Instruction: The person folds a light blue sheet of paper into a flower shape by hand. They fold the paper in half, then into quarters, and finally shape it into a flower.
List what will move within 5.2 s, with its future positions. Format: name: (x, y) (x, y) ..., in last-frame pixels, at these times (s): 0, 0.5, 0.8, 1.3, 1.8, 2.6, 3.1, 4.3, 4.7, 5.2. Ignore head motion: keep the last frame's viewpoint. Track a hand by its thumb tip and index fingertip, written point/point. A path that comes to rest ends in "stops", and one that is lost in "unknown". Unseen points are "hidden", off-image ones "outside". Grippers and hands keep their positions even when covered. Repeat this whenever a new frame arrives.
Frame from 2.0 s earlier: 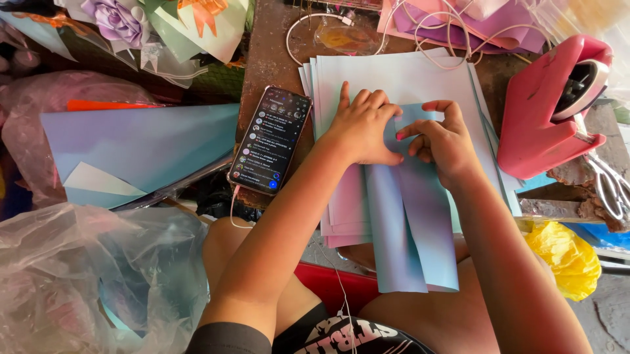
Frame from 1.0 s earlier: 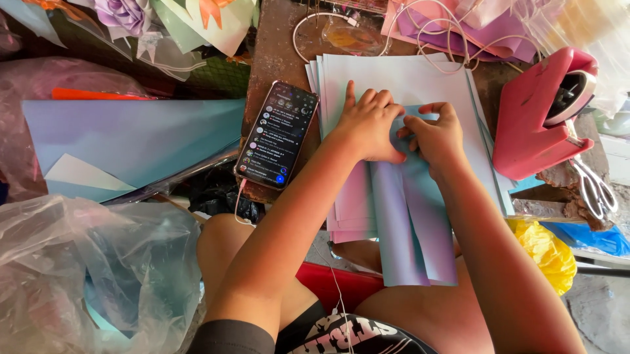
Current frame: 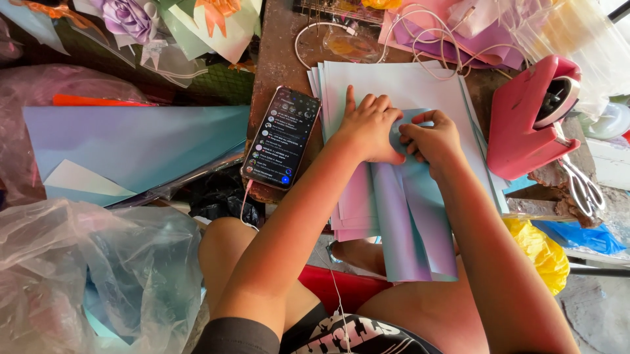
right hand: (403, 129)/(414, 124) (407, 122)/(419, 117) (407, 122)/(418, 119) (406, 122)/(413, 123) (402, 121)/(413, 123) (401, 118)/(413, 123) (402, 125)/(412, 123) (398, 125)/(411, 139) (397, 145)/(411, 143) (397, 122)/(410, 138)

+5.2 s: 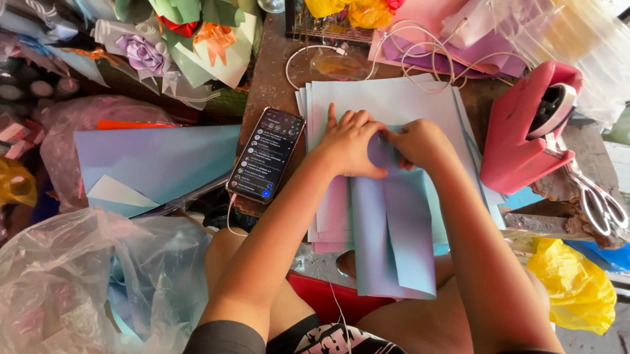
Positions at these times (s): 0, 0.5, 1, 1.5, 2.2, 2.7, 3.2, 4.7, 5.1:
light blue paper sheet: (393, 208) (393, 205) (442, 185) (421, 202) (420, 198) (412, 192) (407, 198) (392, 196) (395, 195)
left hand: (386, 176)/(382, 132) (397, 155)/(403, 106) (365, 155)/(360, 105) (318, 207)/(320, 211) (305, 188)/(327, 174) (314, 149)/(330, 159) (311, 148)/(337, 158) (267, 230)/(279, 205) (280, 224)/(287, 204)
right hand: (384, 135)/(400, 152) (434, 288)/(423, 270) (532, 262)/(539, 264) (531, 250)/(540, 229) (510, 225)/(531, 215) (502, 222)/(535, 213) (413, 238)/(413, 159) (401, 204)/(410, 193) (409, 203)/(418, 199)

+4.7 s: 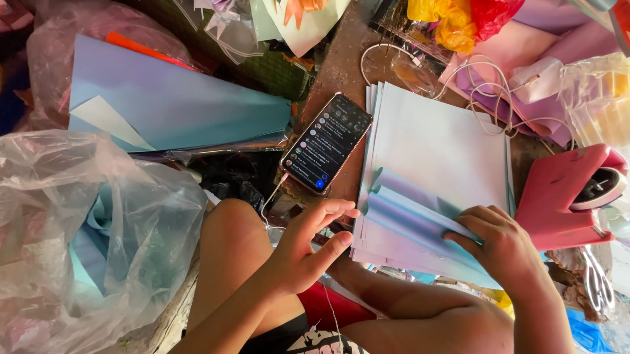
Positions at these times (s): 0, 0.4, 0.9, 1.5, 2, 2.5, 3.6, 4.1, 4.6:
light blue paper sheet: (438, 226) (438, 225) (438, 225) (434, 234) (449, 235) (430, 230) (469, 244) (477, 247) (479, 243)
left hand: (347, 234)/(354, 208) (359, 230)/(365, 210) (365, 222)/(363, 187) (406, 218)/(414, 205) (409, 216)/(415, 204) (401, 221)/(414, 202) (407, 267)/(414, 209) (383, 227)/(389, 208) (384, 229)/(388, 206)
right hand: (446, 237)/(458, 228) (451, 237)/(461, 237) (452, 240)/(459, 234) (436, 235)/(451, 227) (450, 227)/(480, 202) (437, 226)/(455, 203) (410, 213)/(414, 206) (399, 237)/(415, 221) (402, 231)/(416, 218)

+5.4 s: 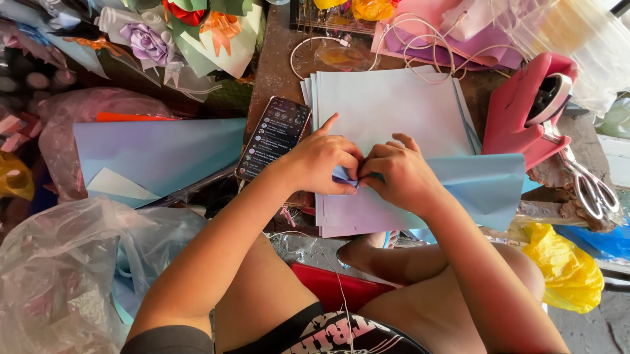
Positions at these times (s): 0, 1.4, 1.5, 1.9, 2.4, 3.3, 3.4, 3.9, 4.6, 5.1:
light blue paper sheet: (443, 185) (450, 276) (449, 273) (568, 304) (544, 287) (520, 270) (532, 276) (551, 293) (558, 300) (551, 296)
left hand: (352, 195)/(350, 179) (448, 278)/(443, 268) (440, 272)/(440, 263) (393, 245)/(403, 236) (406, 242)/(403, 231) (418, 250)/(398, 231) (404, 239)/(395, 220) (412, 234)/(400, 233) (428, 238)/(416, 236) (439, 243)/(420, 235)
right hand: (364, 186)/(367, 178) (449, 263)/(432, 233) (441, 269)/(430, 240) (468, 235)/(461, 232) (452, 218)/(448, 221) (431, 231)/(430, 216) (443, 219)/(439, 221) (467, 224)/(459, 232) (477, 232)/(470, 228) (471, 232)/(462, 231)

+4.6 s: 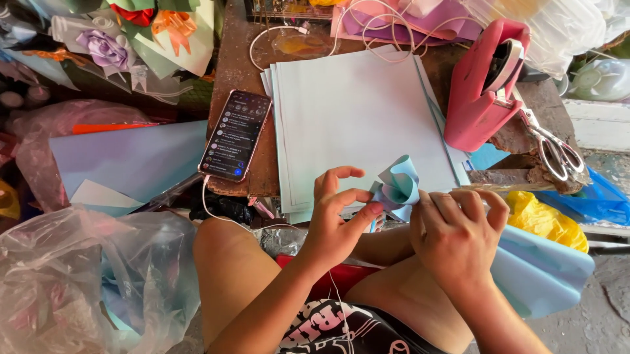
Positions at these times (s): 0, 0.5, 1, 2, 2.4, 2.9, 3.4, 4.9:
light blue paper sheet: (504, 254) (498, 250) (539, 250) (558, 280) (545, 286) (458, 265) (380, 261) (337, 245)
left hand: (382, 208)/(373, 208) (394, 212)/(376, 206) (386, 190)/(379, 202) (502, 110)/(485, 112) (462, 131)/(452, 137) (446, 270)/(437, 275) (359, 246)/(349, 247) (330, 212)/(343, 212)
right hand: (429, 198)/(423, 195) (424, 198)/(417, 199) (461, 224)/(450, 214) (533, 266)/(538, 272) (535, 271)/(543, 267) (452, 255)/(469, 251) (382, 260)/(383, 243) (356, 240)/(368, 190)

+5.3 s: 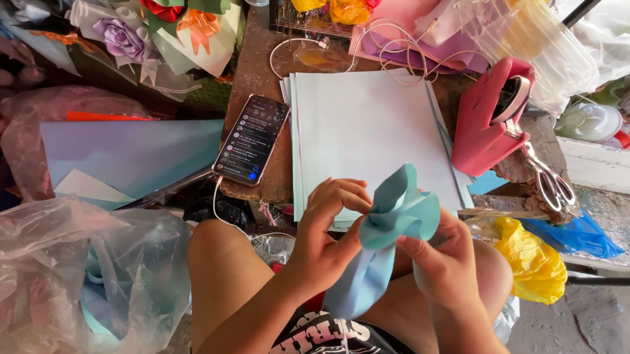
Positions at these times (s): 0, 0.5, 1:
light blue paper sheet: (380, 242) (391, 235) (374, 249)
left hand: (371, 219)/(372, 218) (374, 220)/(377, 218) (366, 224)/(374, 198)
right hand: (395, 235)/(399, 230) (388, 258)/(395, 253) (402, 244)/(399, 235)

